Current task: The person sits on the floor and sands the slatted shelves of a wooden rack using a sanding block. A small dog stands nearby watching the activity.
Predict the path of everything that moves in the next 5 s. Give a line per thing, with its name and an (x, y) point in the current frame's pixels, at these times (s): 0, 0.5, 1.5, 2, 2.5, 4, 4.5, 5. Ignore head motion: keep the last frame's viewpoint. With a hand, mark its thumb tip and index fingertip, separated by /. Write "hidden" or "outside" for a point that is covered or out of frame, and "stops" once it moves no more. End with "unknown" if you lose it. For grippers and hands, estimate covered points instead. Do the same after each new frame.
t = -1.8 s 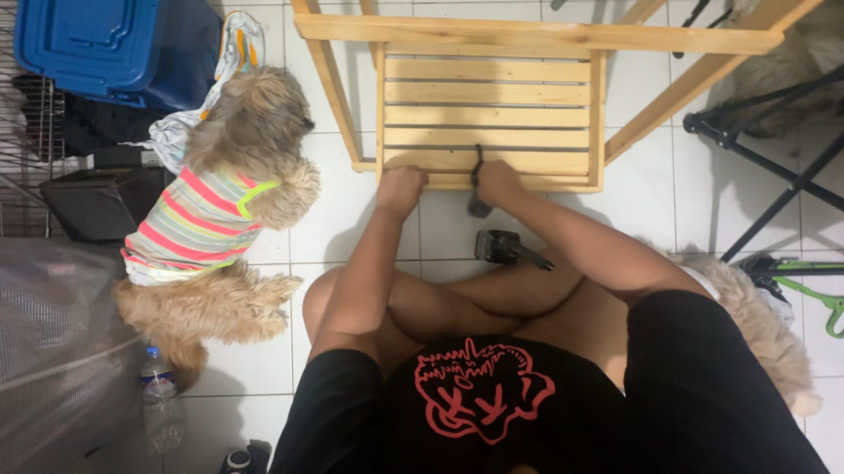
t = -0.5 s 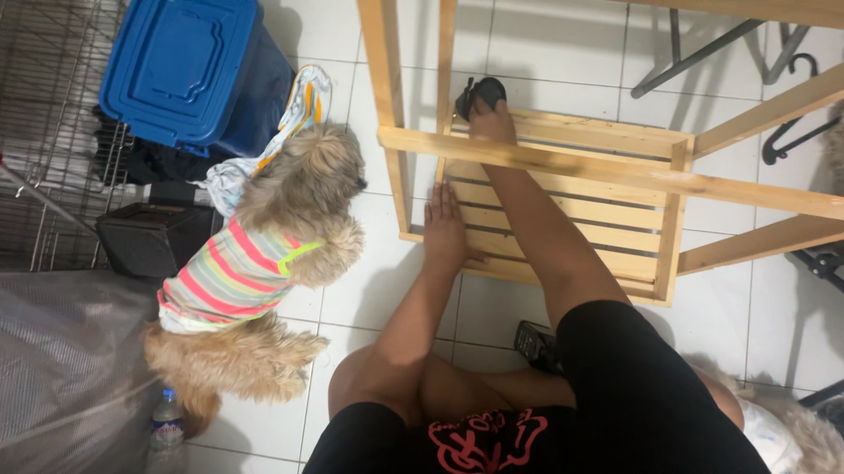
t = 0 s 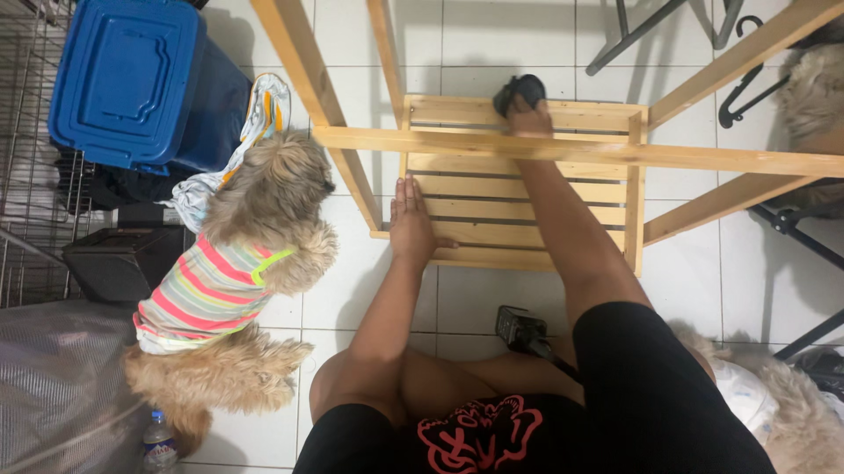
dark gray sanding pad: (521, 92) (636, 104) (376, 146) (393, 187) (400, 215) (389, 157) (403, 185) (410, 199)
left hand: (459, 249)/(409, 181) (457, 249)/(410, 182) (333, 189)/(362, 165) (323, 188)/(365, 152) (328, 185)/(365, 152) (332, 178)/(356, 141) (330, 177)/(359, 140) (325, 183)/(358, 143)
right hand: (508, 125)/(512, 109) (628, 113)/(635, 92) (376, 149)/(381, 151) (390, 199)/(394, 198) (399, 215)/(405, 213) (388, 173)/(396, 172) (398, 202)/(401, 198) (408, 203)/(415, 196)

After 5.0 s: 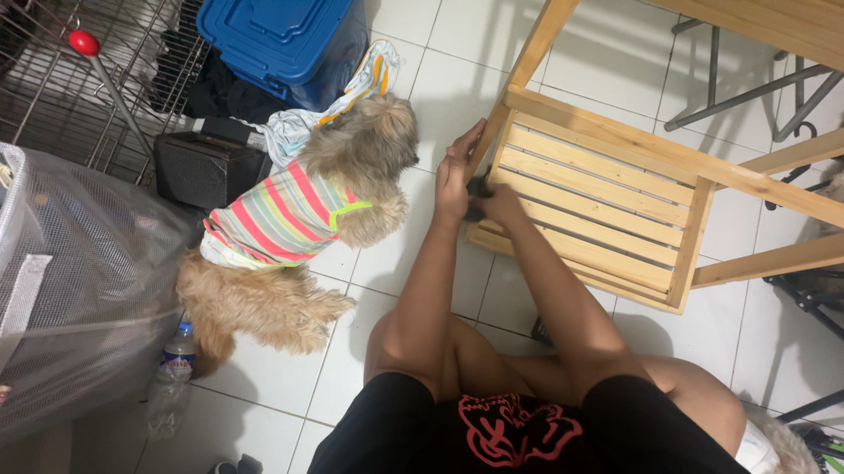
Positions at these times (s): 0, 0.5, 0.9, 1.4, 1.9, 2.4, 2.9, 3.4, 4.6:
dark gray sanding pad: (476, 198) (501, 132) (489, 152) (480, 180) (457, 217) (456, 199) (479, 92) (416, 86) (440, 162)
left hand: (450, 144)/(481, 121) (451, 148)/(482, 120) (443, 144)/(484, 121) (469, 145)/(484, 123) (448, 157)/(470, 137) (450, 192)/(444, 185) (488, 108)/(486, 88) (418, 96)/(400, 83) (444, 176)/(448, 167)
right hand: (474, 200)/(481, 197) (504, 128)/(506, 123) (485, 162)/(491, 151) (467, 195)/(469, 181) (459, 224)/(473, 221) (483, 210)/(490, 192) (551, 126)/(570, 123) (543, 132)/(563, 131) (544, 130)/(564, 133)

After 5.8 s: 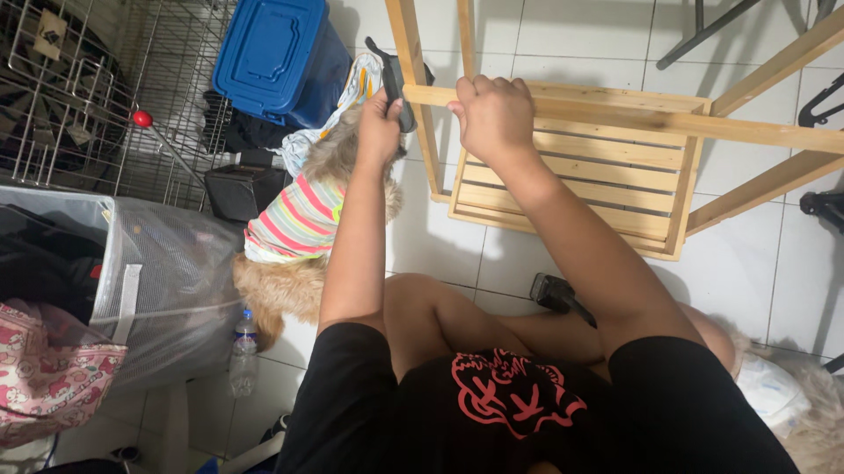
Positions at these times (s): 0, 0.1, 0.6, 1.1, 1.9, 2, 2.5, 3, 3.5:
dark gray sanding pad: (397, 92) (400, 100) (412, 152) (422, 187) (407, 109) (407, 110) (416, 146) (423, 176) (428, 201)
left hand: (402, 101)/(409, 87) (405, 107)/(412, 96) (415, 161)/(420, 151) (421, 191)/(424, 183) (419, 115)/(414, 117) (418, 115)/(411, 120) (424, 151)/(414, 155) (431, 184)/(424, 180) (431, 199)/(422, 198)

